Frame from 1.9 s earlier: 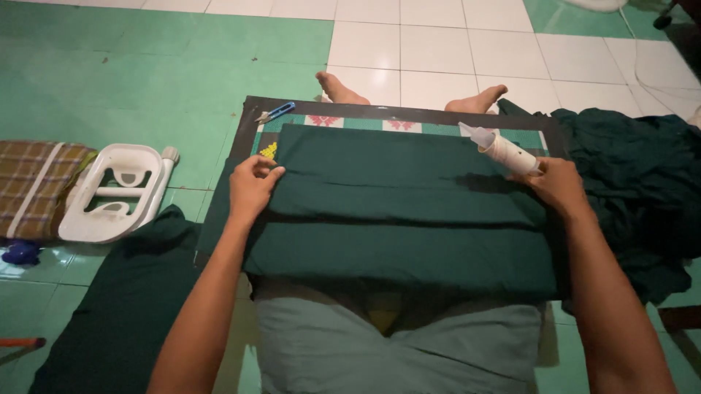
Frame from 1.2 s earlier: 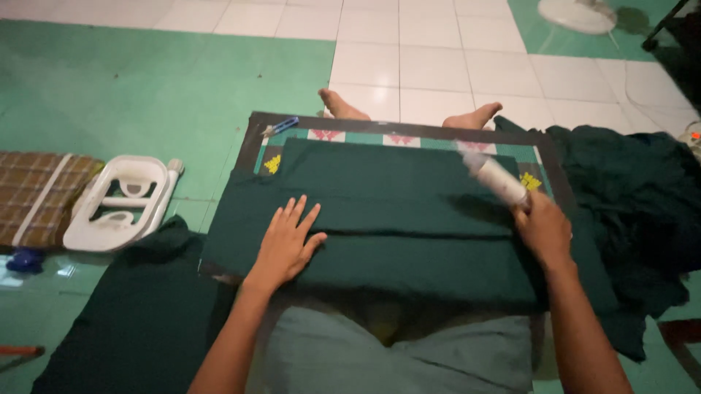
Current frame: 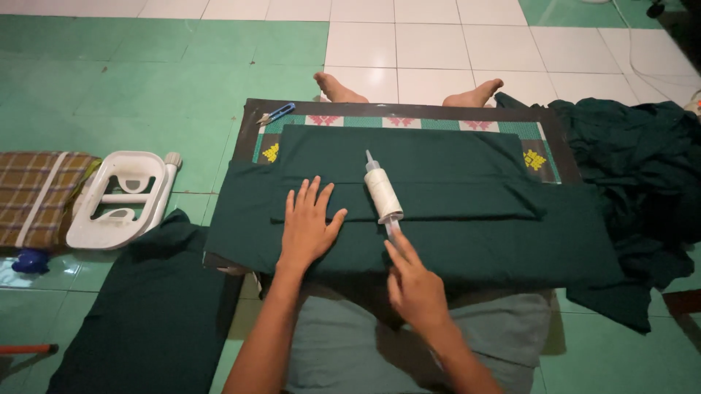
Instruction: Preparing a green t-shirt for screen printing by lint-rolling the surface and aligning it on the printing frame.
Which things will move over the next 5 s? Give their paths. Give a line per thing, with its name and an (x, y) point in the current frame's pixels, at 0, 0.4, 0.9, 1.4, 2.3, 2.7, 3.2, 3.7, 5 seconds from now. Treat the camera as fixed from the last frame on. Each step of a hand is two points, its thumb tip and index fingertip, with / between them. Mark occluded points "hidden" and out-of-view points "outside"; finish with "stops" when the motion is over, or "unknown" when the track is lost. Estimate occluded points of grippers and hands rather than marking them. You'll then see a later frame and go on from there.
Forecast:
syringe-shaped lint roller with white tape: (386, 200) (401, 197) (471, 198) (531, 204) (453, 202) (416, 209) (411, 210) (380, 204) (356, 186)
left hand: (343, 211)/(331, 186) (343, 211)/(331, 185) (343, 211)/(332, 186) (342, 213)/(331, 187) (349, 213)/(340, 187) (412, 242)/(399, 253) (414, 245)/(400, 251) (381, 239)/(365, 239) (356, 234)/(347, 247)
right hand: (393, 276)/(386, 243) (401, 277)/(400, 241) (460, 282)/(464, 245) (533, 289)/(532, 248) (456, 288)/(459, 244) (402, 297)/(414, 252) (450, 270)/(442, 252) (447, 219)/(442, 191) (353, 287)/(351, 272)

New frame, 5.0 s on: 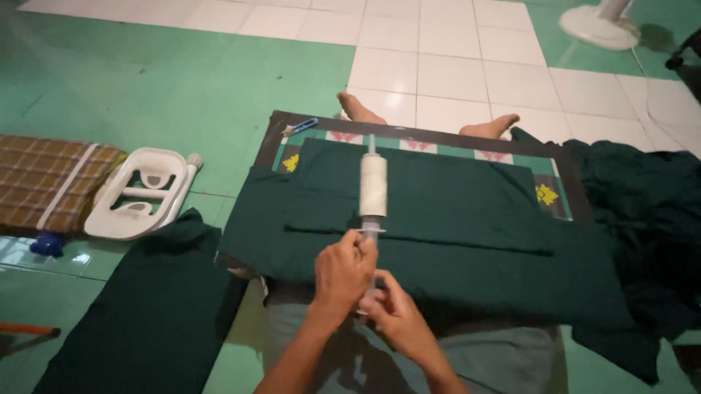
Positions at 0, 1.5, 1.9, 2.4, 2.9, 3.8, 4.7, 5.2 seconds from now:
syringe-shaped lint roller with white tape: (373, 197) (560, 220) (462, 191) (523, 180) (551, 179) (529, 140) (521, 144) (534, 144)
left hand: (368, 244)/(358, 256) (378, 226)/(359, 213) (381, 210)/(365, 183) (382, 209)/(365, 183) (378, 208)/(366, 188) (370, 205)/(377, 195) stops
right hand: (361, 295)/(360, 281) (555, 292)/(551, 279) (493, 238)/(488, 222) (541, 235)/(543, 229) (568, 227)/(572, 223) (572, 171)/(567, 163) (538, 165)/(552, 164) (676, 126)/(672, 137)

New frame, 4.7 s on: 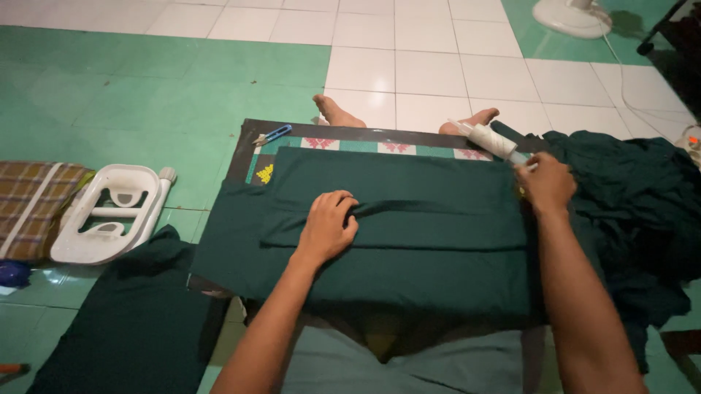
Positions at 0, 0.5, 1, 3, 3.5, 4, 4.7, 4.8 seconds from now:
left hand: (351, 218)/(356, 205) (353, 217)/(358, 204) (354, 215)/(358, 202) (357, 216)/(360, 204) (357, 216)/(359, 204) (355, 217)/(358, 204) (302, 217)/(301, 204) (300, 217)/(300, 204)
right hand: (516, 166)/(529, 163) (646, 129)/(643, 140) (675, 174)/(673, 178) unknown

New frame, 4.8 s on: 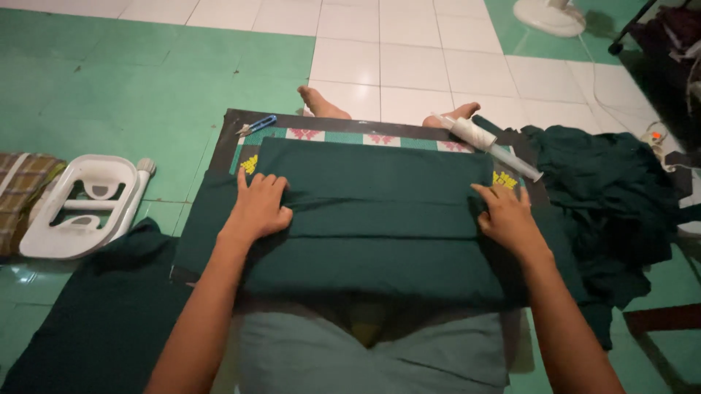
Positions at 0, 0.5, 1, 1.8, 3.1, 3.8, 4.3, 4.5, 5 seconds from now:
syringe-shaped lint roller with white tape: (480, 139) (480, 139) (480, 139) (480, 139) (487, 130) (488, 165) (516, 140) (497, 175) (399, 243)
left hand: (285, 204)/(285, 192) (264, 250)/(271, 243) (293, 253)/(282, 245) (359, 177)/(347, 149) (291, 163)/(278, 152) (291, 165)/(279, 153) (300, 172)/(298, 162) (321, 230)/(314, 205) (300, 256)/(283, 217)
right hand: (486, 216)/(474, 189) (521, 270)/(519, 253) (490, 249)/(498, 225) (396, 181)/(409, 150) (515, 160)/(521, 150) (516, 192)/(520, 184) (530, 187)/(537, 175) (508, 238)/(514, 212) (432, 292)/(427, 264)

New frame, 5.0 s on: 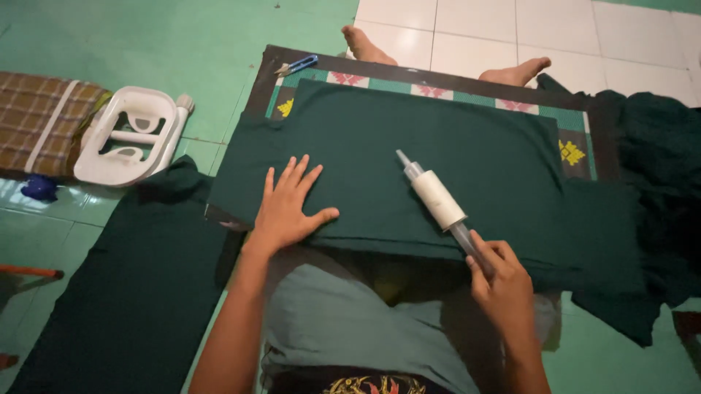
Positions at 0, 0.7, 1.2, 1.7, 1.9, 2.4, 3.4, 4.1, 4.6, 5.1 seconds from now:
syringe-shaped lint roller with white tape: (442, 206) (429, 207) (408, 171) (354, 258) (431, 216) (457, 185) (497, 222) (595, 121) (571, 117) (566, 109)
left hand: (336, 208)/(320, 165) (298, 178)/(309, 160) (283, 170)/(272, 143) (259, 163)/(274, 141) (263, 163)/(290, 149) (314, 190)/(314, 171) (317, 196)/(315, 174) (318, 197)/(317, 176) (324, 217)/(325, 196) (316, 258)/(314, 209)
right hand: (471, 261)/(470, 231) (472, 260)/(467, 230) (451, 224)/(437, 196) (424, 294)/(406, 263) (487, 262)/(472, 237) (508, 218)/(495, 203) (553, 254)/(530, 234) (624, 177)/(618, 150) (597, 171)/(604, 142) (599, 164)/(603, 135)

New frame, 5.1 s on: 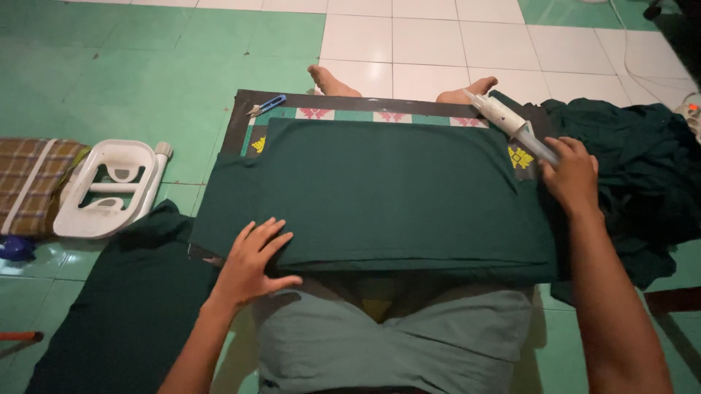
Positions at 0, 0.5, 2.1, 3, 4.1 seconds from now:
dark green t-shirt: (386, 199) (386, 199) (424, 234) (383, 226) (387, 225)
left hand: (298, 280)/(292, 233) (264, 265)/(280, 249) (204, 164)/(194, 194) (329, 197)/(317, 165) (265, 201)/(256, 171)
right hand: (546, 166)/(545, 141) (497, 292)/(481, 251) unknown

